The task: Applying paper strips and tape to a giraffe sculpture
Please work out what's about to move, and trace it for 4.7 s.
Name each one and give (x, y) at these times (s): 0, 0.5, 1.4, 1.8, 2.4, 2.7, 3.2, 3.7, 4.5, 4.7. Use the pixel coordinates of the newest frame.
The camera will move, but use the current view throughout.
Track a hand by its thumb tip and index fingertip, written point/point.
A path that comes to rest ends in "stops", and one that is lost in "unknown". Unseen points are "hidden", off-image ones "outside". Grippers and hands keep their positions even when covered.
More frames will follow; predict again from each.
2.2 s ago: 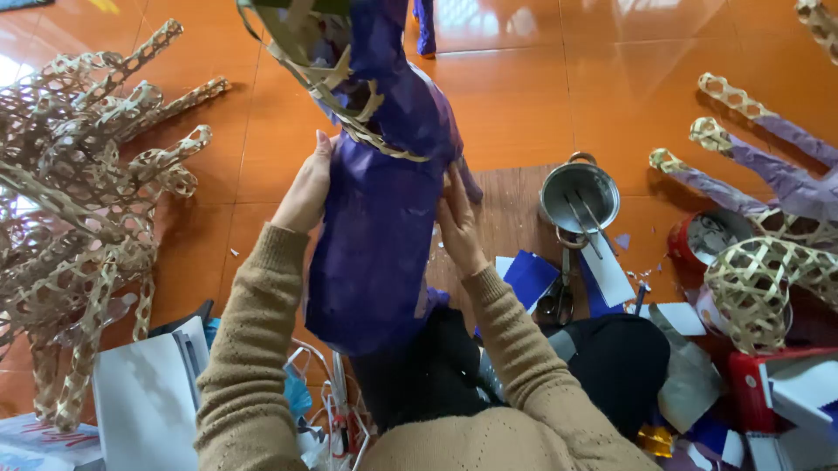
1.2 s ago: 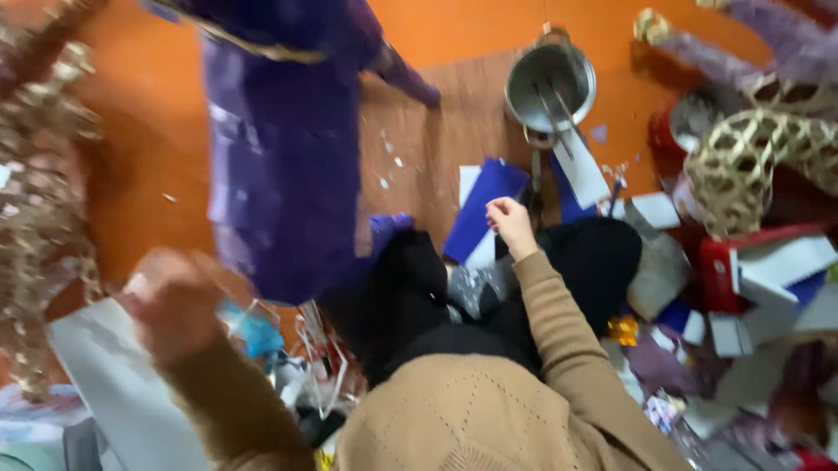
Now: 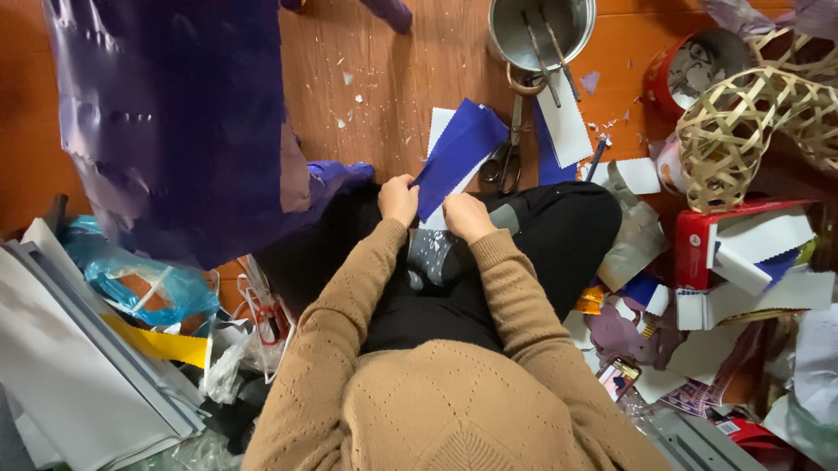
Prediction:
long purple paper strip with white back: (458, 154) (457, 148) (433, 128) (481, 80) (497, 149) (474, 152) (451, 145) (438, 134) stops
bunch of purple and white paper strips: (462, 164) (472, 156) (462, 135) (483, 84) (491, 156) (480, 164) stops
thin wooden glue stick: (542, 59) (542, 59) (542, 59) (542, 59) (542, 59) (571, 41) (543, 76) (479, 133) (450, 115) (464, 115)
left hand: (416, 189)/(416, 186) (418, 178)/(413, 174) (427, 166)/(415, 172) (431, 201)/(429, 187) (473, 180)/(465, 155) (450, 172)/(450, 166) (439, 160)/(441, 154) (440, 177)/(433, 161) (439, 186)/(432, 163) (436, 184)/(430, 164)
right hand: (451, 211)/(450, 219) (448, 213)/(448, 222) (432, 177)/(427, 171) (513, 109)/(509, 102) (531, 110)/(530, 105) (578, 74)/(580, 76) (550, 127)/(552, 110) (509, 174)/(497, 153) (482, 157)/(465, 133) (492, 164)/(477, 134)

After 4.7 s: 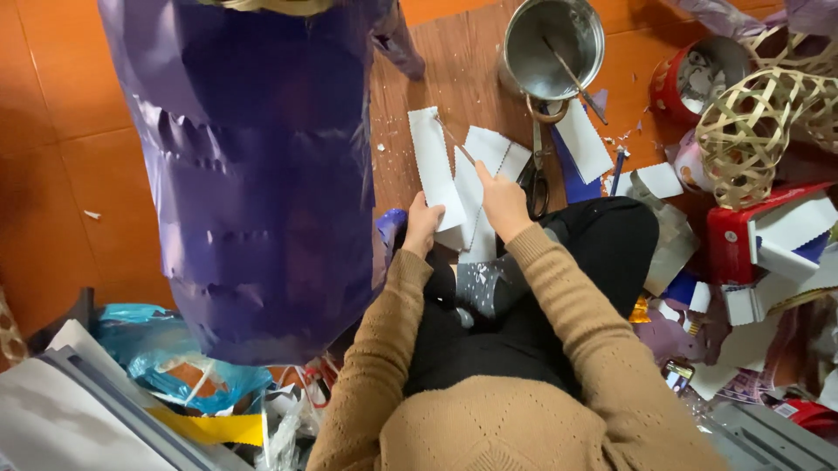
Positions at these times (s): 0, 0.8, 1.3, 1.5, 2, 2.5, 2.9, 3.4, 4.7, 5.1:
long purple paper strip with white back: (436, 167) (436, 171) (434, 165) (437, 163) (433, 162) (448, 191) (479, 248) (417, 376) (139, 88) (158, 86)
thin wooden glue stick: (458, 144) (468, 190) (484, 239) (470, 251) (513, 239) (519, 160) (525, 90) stops
left hand: (443, 211)/(433, 193) (443, 214)/(436, 201) (434, 200)/(432, 197) (434, 196)/(437, 193) (433, 196)/(438, 190) (438, 207)/(448, 204) (450, 249)/(442, 210) (320, 454)/(310, 443) outside outside
right hand: (494, 184)/(476, 159) (501, 213)/(491, 211) (517, 273)/(505, 264) (505, 293)/(491, 273) (545, 275)/(531, 265) (529, 173)/(525, 167) (514, 250)/(514, 252) (542, 298)/(535, 313) (241, 13)/(264, 39) (260, 17)/outside

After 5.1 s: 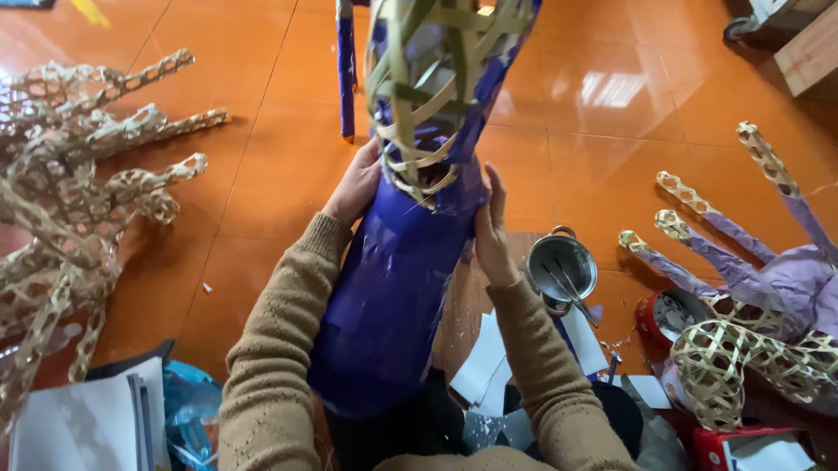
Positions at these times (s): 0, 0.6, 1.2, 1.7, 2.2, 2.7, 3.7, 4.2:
short purple paper strip with white back: (584, 343) (584, 343) (584, 343) (584, 343) (584, 343) (584, 343) (578, 310) (512, 346)
left hand: (397, 147)/(409, 131) (392, 154)/(421, 164) (384, 160)/(411, 175) (392, 174)/(406, 161) (385, 151)/(394, 134) (452, 404)/(463, 380) (472, 363)/(481, 367) (486, 363)/(476, 345)
right hand: (484, 205)/(491, 170) (491, 191)/(494, 190) (482, 222)/(493, 196) (463, 240)/(497, 192) (480, 237)/(497, 190) (528, 352)/(525, 347) (586, 338)/(586, 336) (548, 325)/(540, 331)

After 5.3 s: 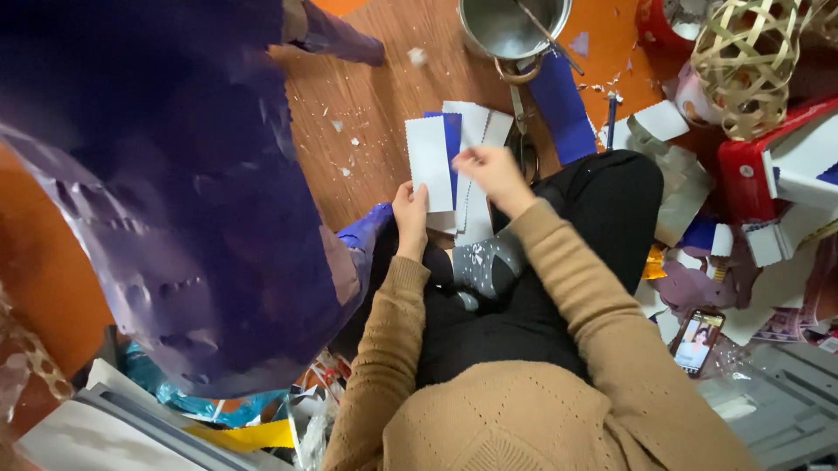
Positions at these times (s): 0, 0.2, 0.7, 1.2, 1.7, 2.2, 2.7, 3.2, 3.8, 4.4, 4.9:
thin wooden glue stick: (443, 111) (417, 124) (613, 91) (721, 76) (719, 88) (751, 97) (647, 103) (424, 165) (421, 161) (427, 152) (436, 143)
right hand: (456, 162)/(456, 157) (423, 185)/(429, 168) (602, 133)/(632, 89) (685, 144)/(749, 98) (687, 154)/(744, 107) (689, 161)/(745, 117) (645, 167)/(647, 152) (461, 177)/(452, 173) (462, 174)/(452, 172) (471, 168)/(455, 164) (487, 163)/(474, 160)

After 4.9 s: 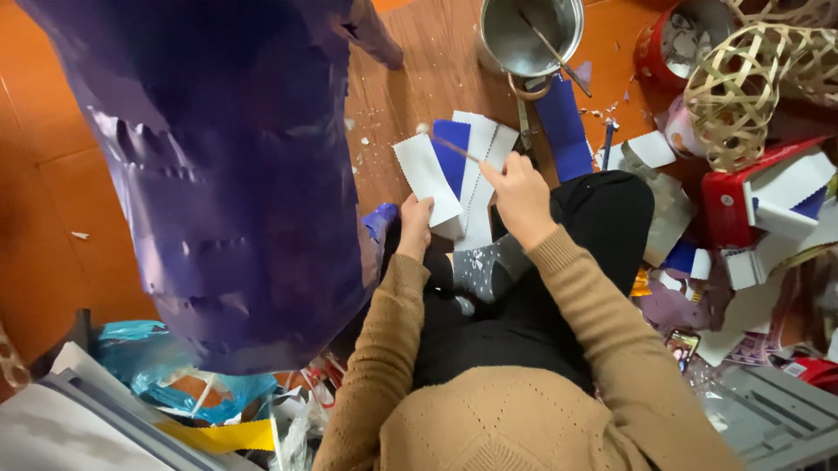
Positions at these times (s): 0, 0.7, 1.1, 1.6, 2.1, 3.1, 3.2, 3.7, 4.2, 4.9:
short purple paper strip with white back: (427, 178) (421, 171) (422, 172) (429, 176) (444, 200) (9, 266) outside outside outside outside
thin wooden glue stick: (453, 148) (481, 228) (475, 213) (474, 110) (500, 76) stops
left hand: (433, 200)/(422, 189) (415, 186)/(420, 184) (418, 188)/(419, 190) (423, 189)/(425, 190) (427, 193)/(440, 188) outside outside outside outside outside
right hand: (496, 172)/(483, 168) (525, 270)/(509, 250) (523, 255)/(498, 230) (511, 158)/(499, 142) (458, 213)/(462, 210) (131, 119)/(137, 120) (81, 64)/(100, 73) (31, 37)/outside outside outside

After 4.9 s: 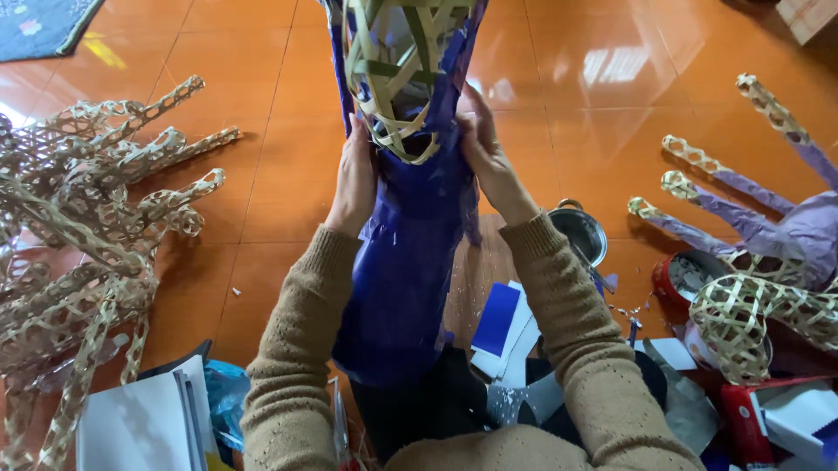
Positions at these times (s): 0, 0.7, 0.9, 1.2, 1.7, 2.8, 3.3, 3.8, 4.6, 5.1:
short purple paper strip with white back: (416, 181) (425, 173) (445, 179) hidden hidden hidden hidden hidden hidden hidden
short purple paper strip with white back: (496, 319) (496, 319) (496, 319) (496, 319) (489, 320) (504, 320) (531, 284) (501, 312) (470, 338) (475, 339)
thin wooden glue stick: (585, 259) (585, 259) (585, 259) (585, 259) (585, 259) (585, 259) (585, 259) (585, 259) (559, 265) (536, 285)
left hand: (354, 119)/(386, 96) (361, 110)/(389, 90) (345, 156)/(359, 128) (529, 350)/(532, 339) (488, 370)/(489, 366) (487, 344)/(482, 331) (488, 360)/(479, 352) (502, 335)/(501, 325) (465, 331)/(467, 333) (481, 344)/(473, 336)
right hand: (463, 129)/(466, 89) (463, 160)/(470, 107) (540, 183)/(540, 144) (497, 347)/(497, 334) (490, 351)/(491, 337) (506, 329)/(504, 317) (562, 286)/(559, 279) (533, 306)/(527, 286) (574, 297)/(574, 287) (560, 313)/(552, 309)

